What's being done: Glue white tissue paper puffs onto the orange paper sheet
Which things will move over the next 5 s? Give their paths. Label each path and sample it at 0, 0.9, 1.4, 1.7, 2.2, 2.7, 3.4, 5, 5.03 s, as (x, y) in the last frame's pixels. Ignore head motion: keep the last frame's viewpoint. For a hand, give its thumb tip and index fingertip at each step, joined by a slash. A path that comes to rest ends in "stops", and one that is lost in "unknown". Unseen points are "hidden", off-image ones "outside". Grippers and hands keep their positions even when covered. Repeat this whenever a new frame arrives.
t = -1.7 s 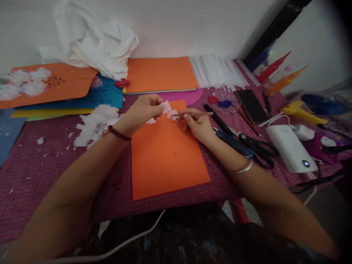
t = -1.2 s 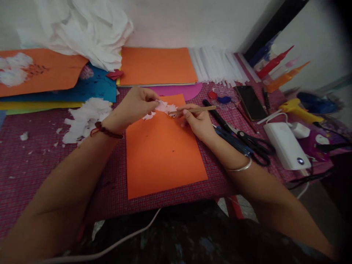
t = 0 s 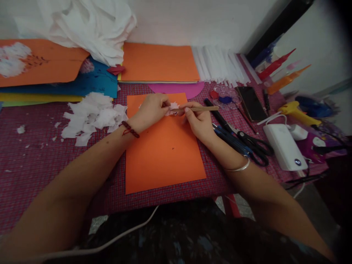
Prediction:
white tissue paper piece: hidden hidden hidden hidden hidden (164, 97) (171, 110) hidden hidden
left hand: (167, 109)/(169, 109) (155, 105)/(166, 97) (111, 80)/(118, 82) (112, 132)/(111, 133) (107, 117)/(107, 122) (164, 102)/(163, 102) (165, 111)/(170, 106) (116, 98)/(122, 99) (117, 105)/(122, 106)
right hand: (185, 106)/(179, 110) (179, 119)/(172, 119) (180, 111)/(180, 117) (180, 111)/(179, 118) (186, 105)/(185, 112) (184, 106)/(180, 109) (188, 103)/(183, 106) (183, 108)/(183, 114) (183, 108)/(183, 114)

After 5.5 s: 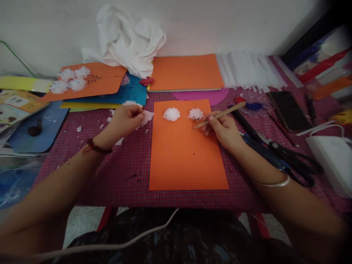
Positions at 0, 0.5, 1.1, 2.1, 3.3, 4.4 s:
white tissue paper piece: (147, 116) (186, 103) (191, 124) (192, 120) (189, 120) (195, 116)
left hand: (145, 117)/(144, 121) (186, 104)/(185, 103) (192, 122)/(193, 123) (189, 117)/(194, 115) (186, 117)/(188, 120) (193, 113)/(194, 111)
right hand: (208, 116)/(206, 121) (211, 111)/(210, 116) (211, 111)/(208, 114) (206, 120)/(200, 121) (207, 116)/(203, 117) (212, 112)/(206, 116)

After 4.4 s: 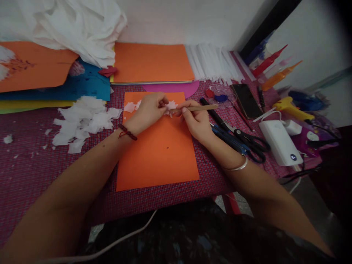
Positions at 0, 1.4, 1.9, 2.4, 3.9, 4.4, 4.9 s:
white tissue paper piece: hidden hidden (130, 105) (160, 90) (170, 112) (168, 111) hidden
left hand: (165, 108)/(167, 106) (142, 116)/(146, 120) (124, 106)/(125, 111) (160, 94)/(153, 95) (168, 112)/(165, 113) (164, 115)/(167, 109) (163, 116)/(171, 107)
right hand: (181, 106)/(177, 111) (183, 106)/(181, 111) (182, 106)/(179, 112) (180, 109)/(178, 115) (188, 101)/(183, 109) (177, 115)/(171, 117) (188, 101)/(187, 109)

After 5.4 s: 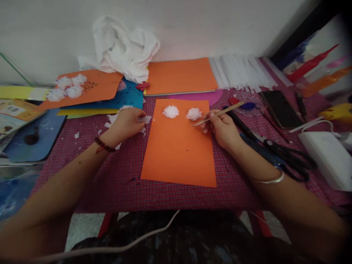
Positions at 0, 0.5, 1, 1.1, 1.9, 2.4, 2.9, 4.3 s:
wooden stick: (219, 114) (220, 114) (212, 119) (211, 118) (220, 115) (222, 116) (212, 120) (218, 114)
white tissue paper piece: (146, 120) (150, 108) (184, 114) (183, 116) (189, 116) (190, 115) (189, 117) hidden
left hand: (143, 121)/(145, 119) (151, 107)/(150, 111) (185, 112)/(183, 110) (184, 114)/(183, 113) (189, 115)/(191, 112) (188, 115)/(188, 111) (187, 116)/(189, 114) (146, 102)/(148, 102)
right hand: (207, 111)/(206, 119) (208, 111)/(206, 118) (201, 118)/(197, 120) (201, 118)/(196, 120) (208, 112)/(204, 115) (209, 111)/(205, 115) (200, 118)/(196, 120) (206, 112)/(206, 119)

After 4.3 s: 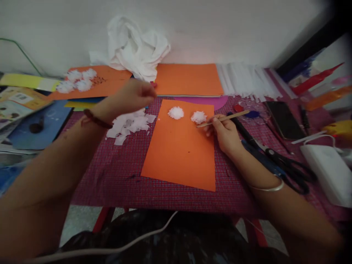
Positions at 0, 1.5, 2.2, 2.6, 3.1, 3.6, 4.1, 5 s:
wooden stick: (223, 119) (222, 119) (221, 119) (222, 119) (223, 119) (217, 124) (219, 122) (222, 120)
white tissue paper piece: hidden (173, 102) (190, 116) (195, 120) (196, 119) (196, 122) hidden hidden
left hand: (154, 100)/(156, 101) (175, 107)/(169, 102) (191, 114)/(191, 117) (191, 121)/(190, 123) (190, 120)/(190, 121) (189, 119)/(190, 122) (184, 121)/(190, 120) (141, 109)/(144, 111)
right hand: (211, 116)/(210, 122) (211, 116)/(209, 123) (210, 115)/(207, 118) (211, 115)/(207, 118) (210, 116)/(207, 118) (206, 122)/(202, 124) (202, 129)/(196, 130) (208, 118)/(208, 124)

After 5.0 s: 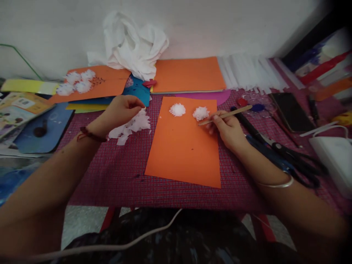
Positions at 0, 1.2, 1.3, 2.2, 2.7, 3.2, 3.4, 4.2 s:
wooden stick: (225, 115) (221, 120) (220, 121) (225, 116) (221, 119) (230, 116) (234, 114) (229, 115)
white tissue paper piece: hidden (160, 110) (175, 110) (197, 118) (197, 118) hidden hidden hidden
left hand: (141, 108)/(144, 110) (162, 104)/(160, 106) (178, 106)/(176, 106) (194, 118)/(195, 119) (195, 116)/(196, 116) (191, 110)/(193, 115) (192, 111)/(197, 112) (147, 128)/(146, 128)
right hand: (210, 114)/(210, 120) (208, 119)/(205, 120) (208, 120)/(202, 120) (214, 112)/(211, 113) (211, 117)/(207, 119) (204, 126)/(198, 128) (219, 112)/(214, 116) (216, 112)/(215, 116)

